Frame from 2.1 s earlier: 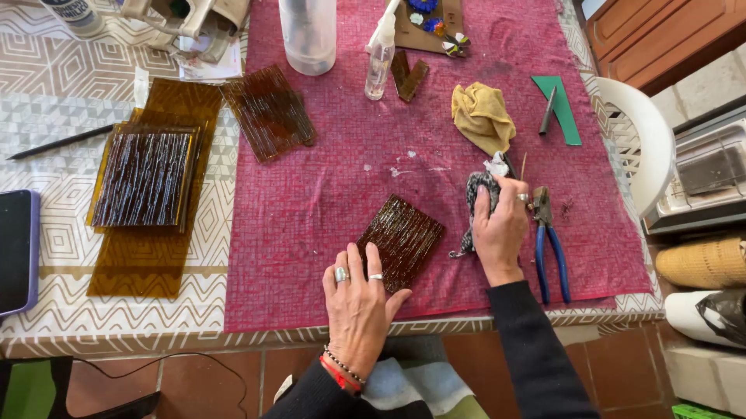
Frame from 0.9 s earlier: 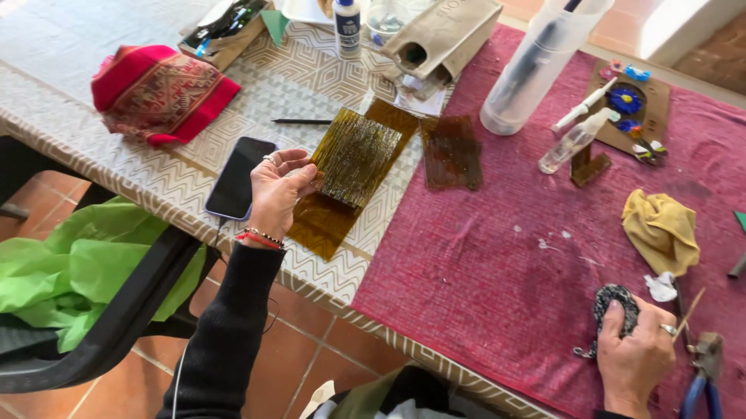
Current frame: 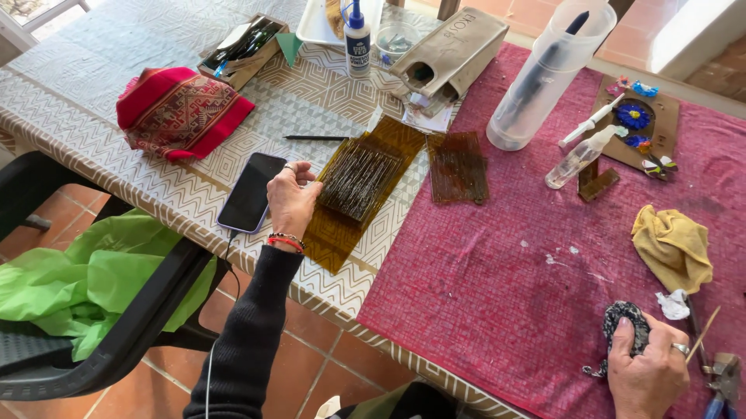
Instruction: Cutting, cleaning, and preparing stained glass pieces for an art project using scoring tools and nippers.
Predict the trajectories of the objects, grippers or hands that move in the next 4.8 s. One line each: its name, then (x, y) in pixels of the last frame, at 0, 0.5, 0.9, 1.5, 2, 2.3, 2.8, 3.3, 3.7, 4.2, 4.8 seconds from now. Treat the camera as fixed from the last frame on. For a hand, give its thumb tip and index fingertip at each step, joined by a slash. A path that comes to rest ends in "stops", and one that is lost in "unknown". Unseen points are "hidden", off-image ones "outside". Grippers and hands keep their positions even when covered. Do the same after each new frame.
textured amber glass rectangle: (457, 168) (457, 168) (471, 164) (542, 237) (567, 278) (539, 267) stops
black and white patterned rag: (624, 325) (636, 329) (636, 327) (612, 315) (627, 319) (602, 297) (548, 277) (492, 271) (515, 263) (545, 258) (516, 290)
left hand: (320, 183)/(308, 166) (484, 207)/(447, 160) (500, 193)/(449, 139) (531, 284)/(480, 187) (526, 331)/(544, 243) (493, 332)/(483, 242) (487, 325)/(469, 257) (480, 329)/(465, 257) (486, 330)/(460, 249) (487, 329)/(461, 249) (480, 327)/(459, 249)
right hand: (626, 326)/(639, 331) (638, 322)/(654, 321) (637, 320)/(658, 316) (597, 314)/(620, 301) (616, 317)/(631, 306) (592, 294)/(608, 279) (547, 288)/(543, 268) (495, 290)/(493, 265) (518, 274)/(519, 249) (549, 264)/(554, 244) (532, 308)/(530, 281)

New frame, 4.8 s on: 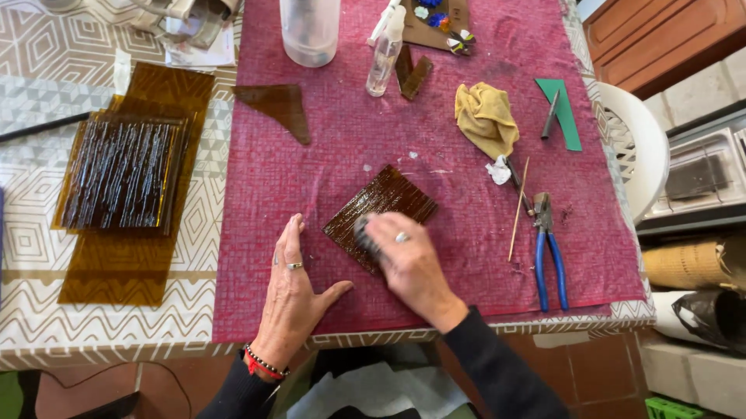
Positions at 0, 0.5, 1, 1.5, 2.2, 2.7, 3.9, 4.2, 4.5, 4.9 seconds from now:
textured amber glass rectangle: (378, 215) (378, 215) (378, 215) (378, 215) (378, 215) (378, 215) (378, 215) (386, 227) (391, 227) (428, 228)
black and white patterned rag: (367, 234) (416, 211) (344, 241) (370, 191) (340, 233) (376, 195) (396, 219) (478, 217) (487, 235) (486, 229)
left hand: (347, 286)/(292, 218) (347, 284)/(295, 220) (351, 286)/(302, 221) (350, 287)/(299, 222) (346, 288)/(290, 220) (348, 286)/(287, 221) (347, 287)/(304, 224) (367, 271)/(325, 224) (367, 268)/(327, 214) (359, 243)/(353, 210)
right hand: (387, 243)/(377, 219) (411, 227)/(418, 205) (364, 238)/(355, 218) (372, 201)/(369, 190) (348, 238)/(341, 214) (373, 210)/(373, 187) (396, 227)/(393, 215) (493, 199)/(474, 189) (500, 215)/(470, 198) (508, 212)/(479, 195)

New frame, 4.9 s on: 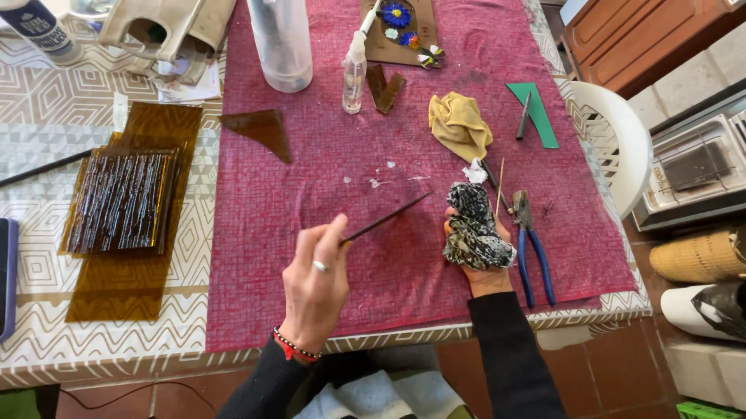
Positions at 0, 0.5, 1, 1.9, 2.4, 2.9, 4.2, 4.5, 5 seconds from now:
textured amber glass rectangle: (385, 218) (368, 239) (334, 229) stops
black and white patterned rag: (473, 228) (452, 228) (393, 226) (337, 232) (355, 267) (386, 247) (337, 232) (323, 257) (386, 194)
left hand: (341, 243)/(330, 212) (359, 318)/(384, 282) (320, 285)/(314, 255) (297, 293)/(292, 245) (296, 288)/(289, 243) (298, 289)/(294, 243) (296, 296)/(289, 248) stops
right hand: (493, 210)/(463, 196) (470, 206)/(453, 199) (392, 237)/(392, 222) (342, 240)/(336, 229) (361, 290)/(351, 272) (396, 251)/(394, 239) (344, 248)/(332, 232) (332, 263)/(323, 248) (378, 221)/(370, 202)

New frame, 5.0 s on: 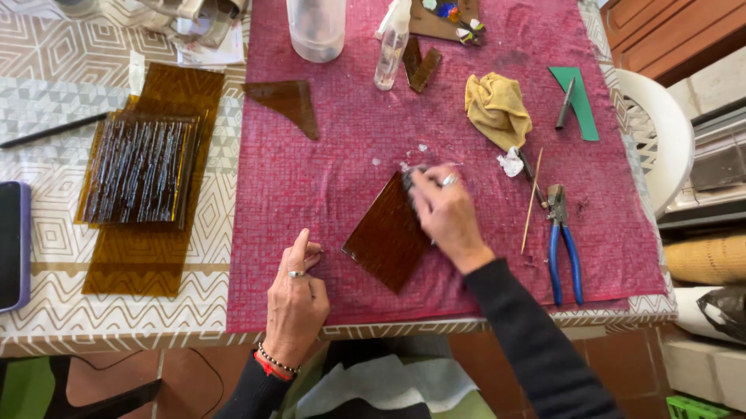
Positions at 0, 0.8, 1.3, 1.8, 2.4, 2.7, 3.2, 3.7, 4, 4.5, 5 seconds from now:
black and white patterned rag: (414, 182) (429, 199) (348, 260) (397, 176) (343, 288) (401, 245) (413, 246) (400, 267) (417, 284) (454, 300) (468, 214)
left hand: (308, 281)/(304, 232) (307, 278)/(304, 229) (308, 278)/(302, 230) (309, 284)/(305, 234) (306, 280)/(299, 233) (366, 269)/(342, 222) (373, 227)/(378, 231) (362, 212)/(392, 221) (395, 234)/(414, 239) (456, 281)/(447, 236) (386, 280)/(370, 238)
right hand: (402, 209)/(396, 189) (426, 207)/(430, 193) (360, 254)/(361, 244) (386, 188)/(389, 178) (350, 292)/(346, 285) (441, 220)/(420, 209) (463, 235)/(470, 237) (456, 265)/(451, 233) (470, 263)/(425, 250) (472, 254)/(461, 238) (464, 210)/(491, 187)

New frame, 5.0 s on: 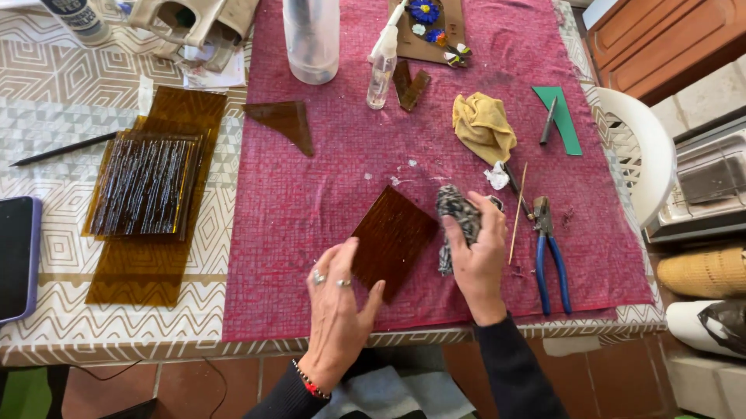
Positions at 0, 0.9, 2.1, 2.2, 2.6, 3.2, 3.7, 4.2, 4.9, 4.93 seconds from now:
textured amber glass rectangle: (389, 242) (389, 242) (389, 242) (389, 242) (389, 242) (389, 242) (389, 242) (406, 237) (340, 202) (324, 201)
black and white patterned rag: (459, 219) (351, 250) (395, 195) (353, 229) (344, 252) (355, 245) (399, 206) (474, 205) (468, 210) (466, 211)
left hand: (383, 283)/(367, 242) (398, 321)/(329, 264) (396, 323)/(329, 264) (395, 319)/(329, 262) (394, 324)/(324, 262) (396, 320)/(327, 263) (396, 320)/(327, 255) (404, 297)/(360, 225) (285, 217)/(272, 190) (270, 216)/(258, 190)
right hand: (455, 215)/(480, 194) (349, 250)/(356, 232) (379, 206)/(390, 200) (349, 236)/(361, 227) (336, 257)/(346, 236) (351, 258)/(357, 244) (393, 216)/(405, 208) (471, 201)/(484, 192) (466, 210)/(477, 201) (465, 210)/(476, 201)

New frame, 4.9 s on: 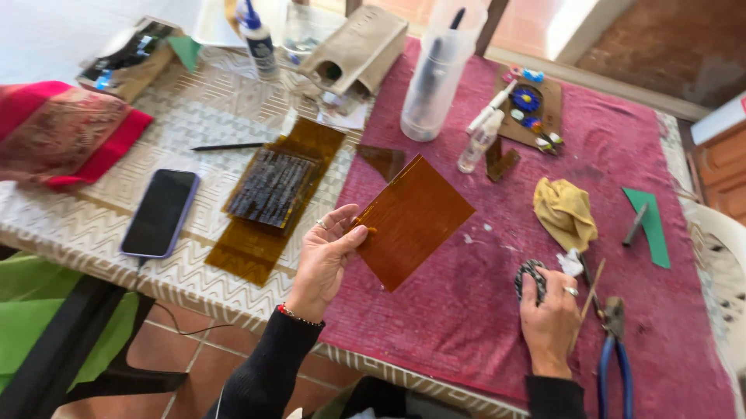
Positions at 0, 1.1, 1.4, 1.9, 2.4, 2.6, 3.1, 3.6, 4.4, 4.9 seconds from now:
textured amber glass rectangle: (413, 222) (274, 183) stops
black and white patterned rag: (529, 280) (532, 272) (531, 251) (563, 258) (563, 258) (563, 258) (563, 258) (563, 258) (512, 251) (447, 251)
triangular amber glass piece: (382, 159) (382, 159) (382, 159) (400, 163) (396, 160) (397, 161) (440, 199) (448, 247) (438, 239) (427, 233)
pair of small amber glass strips: (500, 162) (500, 162) (500, 162) (500, 162) (499, 146) (497, 145) (517, 159) (487, 214) (488, 221) (488, 221)
left hand: (360, 228)/(356, 206) (244, 194)/(228, 186) (241, 202)/(223, 193) (407, 187)/(406, 149) (411, 201)/(399, 141) (406, 197)/(397, 140) (455, 233)/(434, 174) (450, 297)/(444, 208) (412, 240)/(421, 204) (410, 243)/(407, 184)
right hand: (529, 275)/(542, 270) (529, 273)/(545, 267) (535, 248)/(548, 239) (501, 195)/(517, 181) (484, 158)/(507, 144) (483, 154)/(503, 152) (504, 168)/(524, 169) (479, 227)/(496, 216) (512, 242)/(515, 218) (450, 267)/(437, 248)

